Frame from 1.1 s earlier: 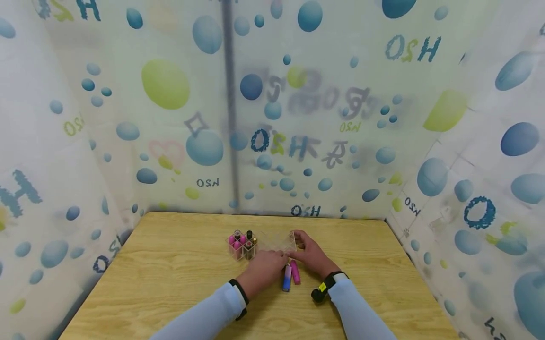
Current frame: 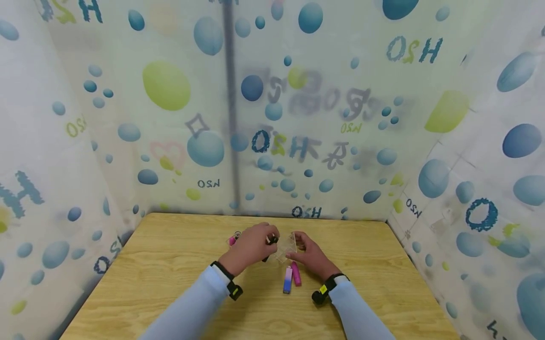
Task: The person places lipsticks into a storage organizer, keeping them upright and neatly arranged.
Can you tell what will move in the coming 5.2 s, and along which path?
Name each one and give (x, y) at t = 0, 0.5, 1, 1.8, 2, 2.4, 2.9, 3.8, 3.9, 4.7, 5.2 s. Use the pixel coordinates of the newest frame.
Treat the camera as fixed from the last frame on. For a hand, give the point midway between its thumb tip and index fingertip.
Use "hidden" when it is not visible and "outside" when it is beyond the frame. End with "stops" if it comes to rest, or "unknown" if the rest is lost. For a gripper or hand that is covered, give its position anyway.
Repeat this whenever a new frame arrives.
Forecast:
black lipstick with gold band: (269, 247) (260, 228) (260, 236) stops
hot pink lipstick: (296, 274) (296, 274) (296, 274) (296, 274) (296, 274) (296, 274) (296, 274) hidden hidden (290, 246) (267, 235)
left hand: (273, 243) (258, 224) (258, 231) (259, 231) (249, 233) (237, 244) stops

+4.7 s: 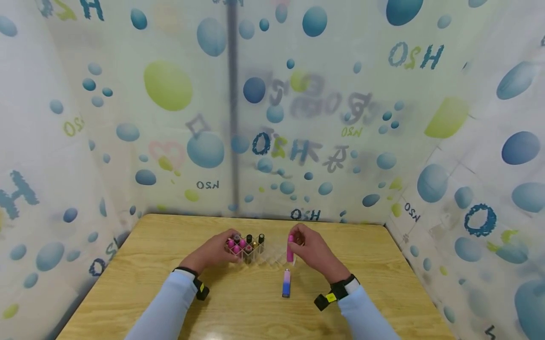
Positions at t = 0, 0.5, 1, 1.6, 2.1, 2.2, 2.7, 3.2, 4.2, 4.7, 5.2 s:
hot pink lipstick: (290, 248) (267, 238) (266, 242) (265, 245) (265, 246) (265, 246) (265, 246) (265, 246) hidden hidden hidden
blue and pink gradient lipstick: (287, 283) (287, 283) (287, 283) (287, 283) (287, 283) (287, 283) (281, 285) (275, 286) (260, 244) (259, 245) (259, 249)
right hand: (285, 243) (261, 236) (260, 243) (259, 246) (272, 258) (275, 268) (277, 278) (263, 279) (253, 238) (253, 244) (253, 249)

